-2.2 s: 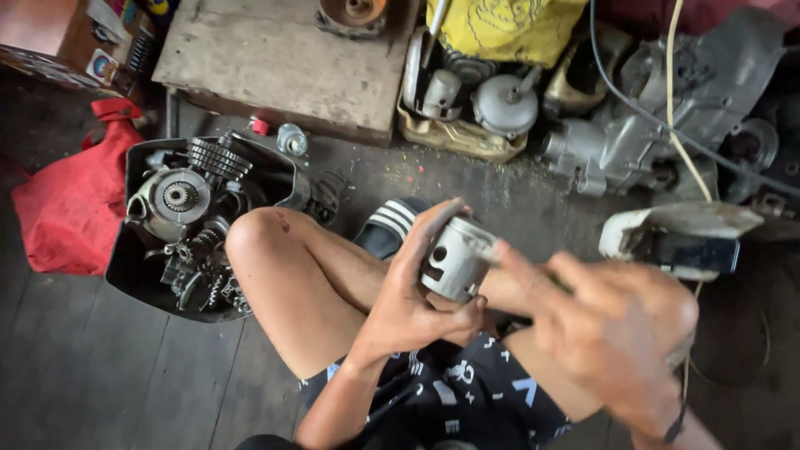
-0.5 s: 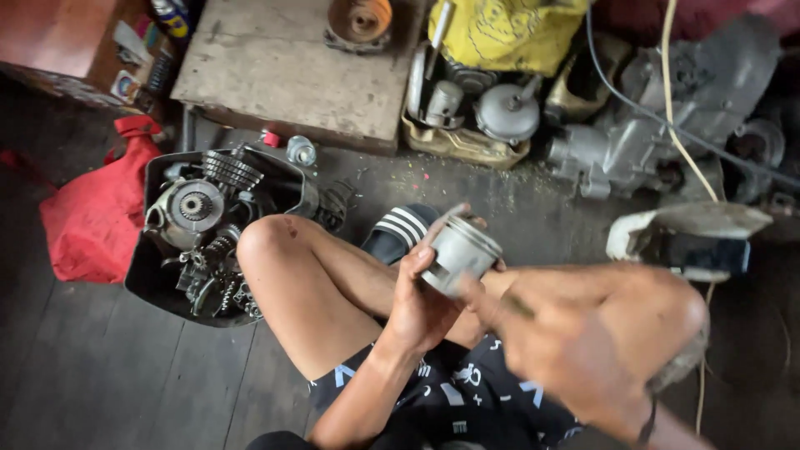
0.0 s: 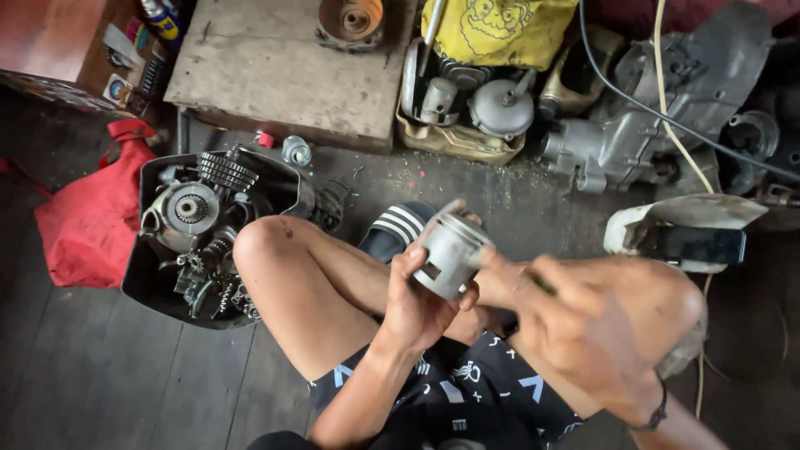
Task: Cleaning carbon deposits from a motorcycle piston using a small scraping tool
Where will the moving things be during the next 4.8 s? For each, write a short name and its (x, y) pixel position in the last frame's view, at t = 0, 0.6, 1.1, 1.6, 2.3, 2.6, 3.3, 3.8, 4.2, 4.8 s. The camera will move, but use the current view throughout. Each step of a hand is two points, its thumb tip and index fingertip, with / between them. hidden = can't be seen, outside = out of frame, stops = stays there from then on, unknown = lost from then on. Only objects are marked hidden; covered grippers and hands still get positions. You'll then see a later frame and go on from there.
small green-handled brush: (531, 276) (506, 311) (525, 293) (537, 268) (520, 290) (521, 292) (513, 292) (491, 262) (492, 269) (509, 311)
left hand: (423, 256)/(465, 205) (418, 248)/(460, 205) (435, 271)/(466, 221) (443, 279)/(457, 237) (477, 294)/(438, 203) (479, 297)/(438, 203) (414, 260)/(437, 199) (437, 287)/(424, 204) (439, 291)/(435, 203) (411, 271)/(439, 194)
right hand: (510, 336)/(472, 296) (507, 322)/(470, 276) (515, 316)/(481, 276) (525, 295)/(492, 253) (522, 303)/(488, 251) (510, 302)/(477, 264) (510, 323)/(479, 296) (515, 309)/(484, 274) (518, 327)/(498, 290) (504, 316)/(467, 286)

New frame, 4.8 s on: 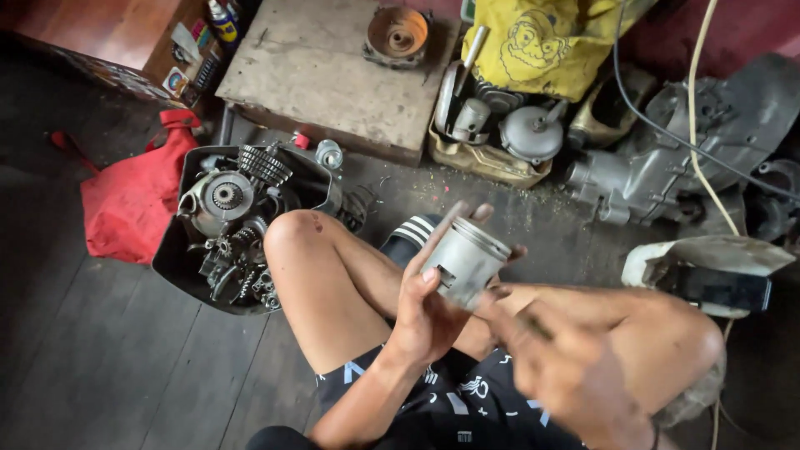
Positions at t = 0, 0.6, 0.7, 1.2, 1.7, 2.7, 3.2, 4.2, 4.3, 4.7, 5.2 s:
silver motorcycle piston: (465, 262) (463, 262) (458, 261) (484, 286) (500, 287) (481, 283) (483, 282) (480, 284) (480, 283) (481, 287) (474, 283)
small green-handled brush: (528, 321) (520, 305) (522, 304) (547, 249) (551, 250) (559, 256) (548, 260) (544, 266) (543, 266) (536, 275) (527, 272)
left hand: (437, 271)/(468, 203) (432, 274)/(460, 203) (428, 271)/(456, 203) (446, 298)/(481, 219) (504, 340)/(489, 250) (508, 328)/(487, 246) (506, 318)/(493, 246) (501, 318)/(494, 254) (500, 318)/(494, 254) (496, 323)/(492, 261) (492, 312)/(486, 255)
right hand: (522, 327)/(489, 292) (533, 333)/(508, 289) (531, 327)/(499, 297) (521, 316)/(568, 190) (521, 323)/(533, 217) (527, 338)/(535, 225) (520, 332)/(525, 244) (517, 335)/(521, 251) (517, 335)/(520, 252) (514, 336)/(516, 259) (508, 332)/(508, 252)

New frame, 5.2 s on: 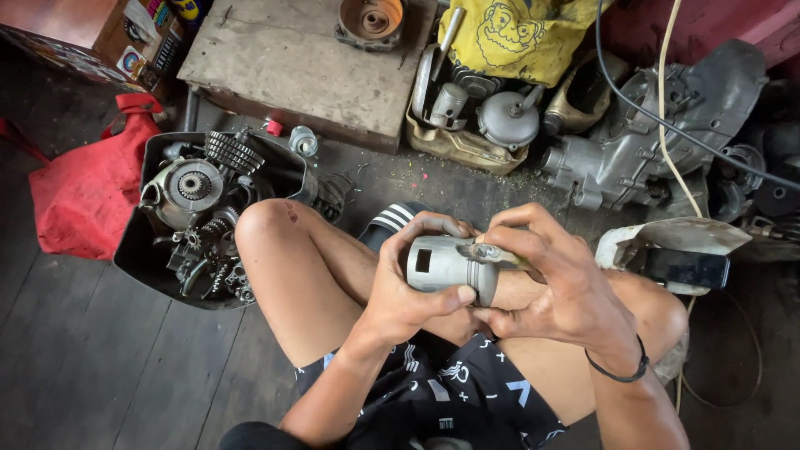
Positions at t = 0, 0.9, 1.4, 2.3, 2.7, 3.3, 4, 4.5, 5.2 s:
silver motorcycle piston: (451, 269) (458, 251) (482, 242) (466, 244) (467, 255) (465, 258) (464, 254) stops
small green-handled brush: (504, 257) (509, 226) (537, 204) (544, 269) (546, 291) (495, 321) (493, 319) (523, 313) (521, 298)
left hand: (469, 298)/(464, 240) (461, 264)/(460, 221) (426, 224)/(482, 207) (485, 290)/(461, 192) (483, 306)/(467, 204) (486, 300)/(469, 209) (485, 300)/(467, 207) (485, 293)/(468, 204) (481, 292)/(464, 201)
right hand: (485, 317)/(486, 237) (483, 292)/(493, 211) (513, 275)/(502, 206) (559, 298)/(548, 246) (512, 327)/(509, 296) (513, 337)/(482, 297) (517, 338)/(487, 306) (520, 330)/(487, 282) (520, 331)/(480, 280)

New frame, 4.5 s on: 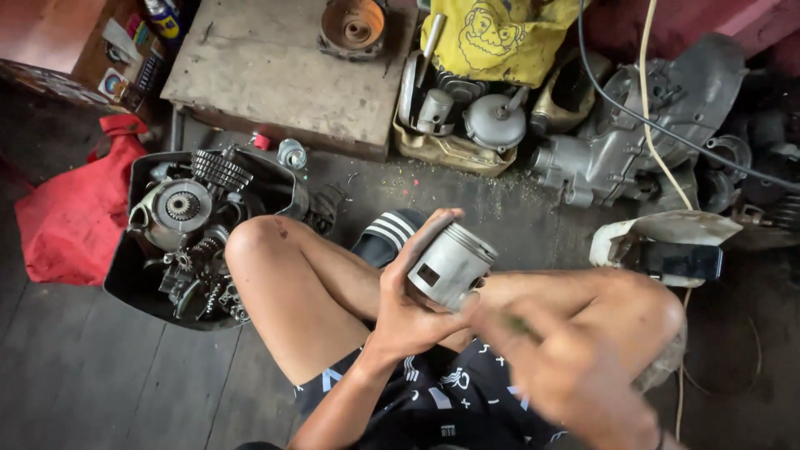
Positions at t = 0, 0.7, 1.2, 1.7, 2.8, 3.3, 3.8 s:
silver motorcycle piston: (451, 266) (449, 265) (445, 262) (441, 265) (436, 266) stops
small green-handled brush: (512, 323) (510, 308) (526, 280) (511, 287) (507, 303) (512, 285) (506, 317)
left hand: (474, 304)/(453, 217) (470, 304)/(449, 215) (464, 303)/(444, 215) (462, 306)/(440, 219) (460, 307)/(433, 218) (454, 310)/(433, 219) (459, 307)/(427, 216)
right hand: (511, 340)/(476, 294) (511, 341)/(468, 293) (511, 330)/(479, 304) (508, 327)/(460, 279) (495, 341)/(462, 293) (497, 330)/(469, 295) (504, 329)/(467, 288)

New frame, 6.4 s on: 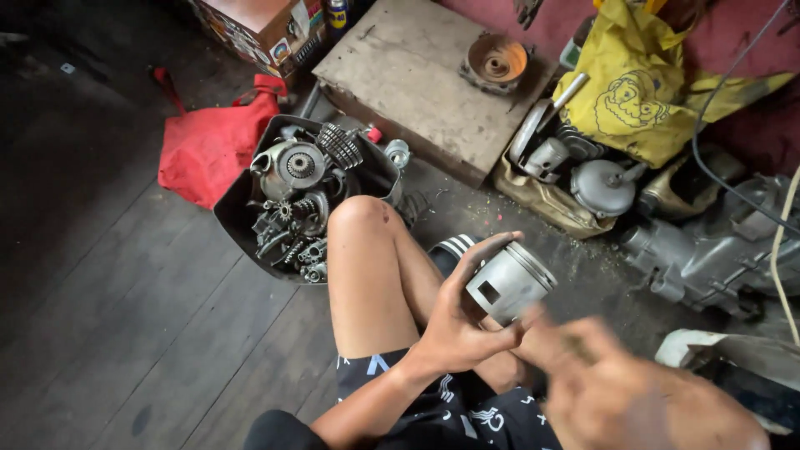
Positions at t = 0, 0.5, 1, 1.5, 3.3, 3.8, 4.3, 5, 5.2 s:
silver motorcycle piston: (511, 284) (512, 282) (523, 288) (528, 293) (530, 290) (512, 281) (506, 279) (496, 292) (495, 292)
small green-handled brush: (572, 344) (583, 319) (579, 336) (548, 351) (548, 341) (567, 326) (574, 312) (560, 335) (567, 323)
left hand: (522, 323)/(512, 235) (521, 329)/(516, 238) (533, 333)/(528, 239) (529, 340)/(534, 248) (533, 332)/(534, 246) (519, 325)/(517, 238) (516, 325)/(512, 239) (510, 332)/(499, 248) (509, 334)/(504, 250)
right hand: (598, 396)/(547, 342) (581, 374)/(573, 367) (573, 344)/(549, 301) (559, 358)/(553, 346) (556, 337)/(552, 348) (553, 353)/(510, 332) (551, 348)/(510, 326) (557, 338)/(520, 304) (556, 338)/(524, 305)

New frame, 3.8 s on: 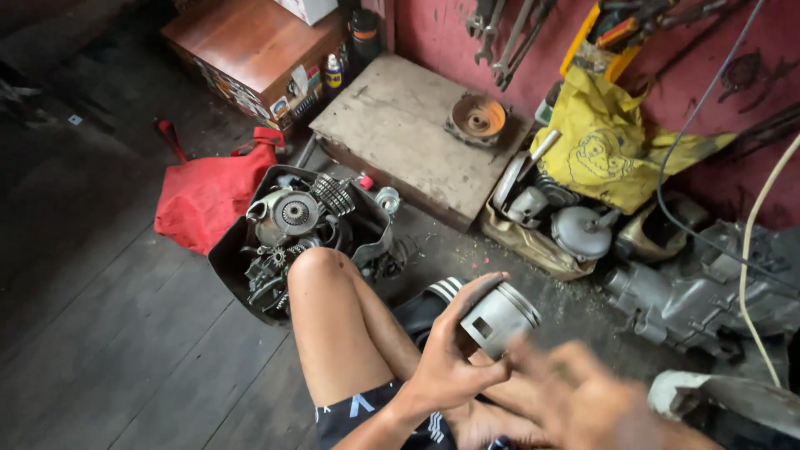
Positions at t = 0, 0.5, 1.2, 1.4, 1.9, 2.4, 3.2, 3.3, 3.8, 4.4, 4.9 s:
silver motorcycle piston: (500, 320) (495, 318) (486, 330) (485, 330) (490, 336) (492, 326) (497, 320) (499, 324) (501, 320) (512, 324) (510, 326)
small green-handled brush: (555, 368) (561, 353) (548, 375) (556, 365) (539, 391) (526, 379) (563, 361) (526, 379) (565, 365) (537, 384) (567, 381)
left hand: (507, 362)/(504, 280) (504, 362)/(499, 281) (499, 369)/(488, 289) (498, 370)/(492, 291) (498, 372)/(493, 292) (502, 369)/(495, 287) (509, 364)/(501, 280) (509, 364)/(503, 282) (505, 367)/(505, 284) (519, 367)/(516, 282) (515, 373)/(514, 287)
right hand: (544, 395)/(501, 371) (541, 390)/(500, 365) (546, 379)/(509, 343) (547, 381)/(514, 345) (545, 397)/(497, 370) (537, 391)/(503, 363) (547, 383)/(520, 335) (530, 402)/(506, 353) (534, 408)/(508, 364) (553, 379)/(537, 330) (560, 398)/(544, 367)

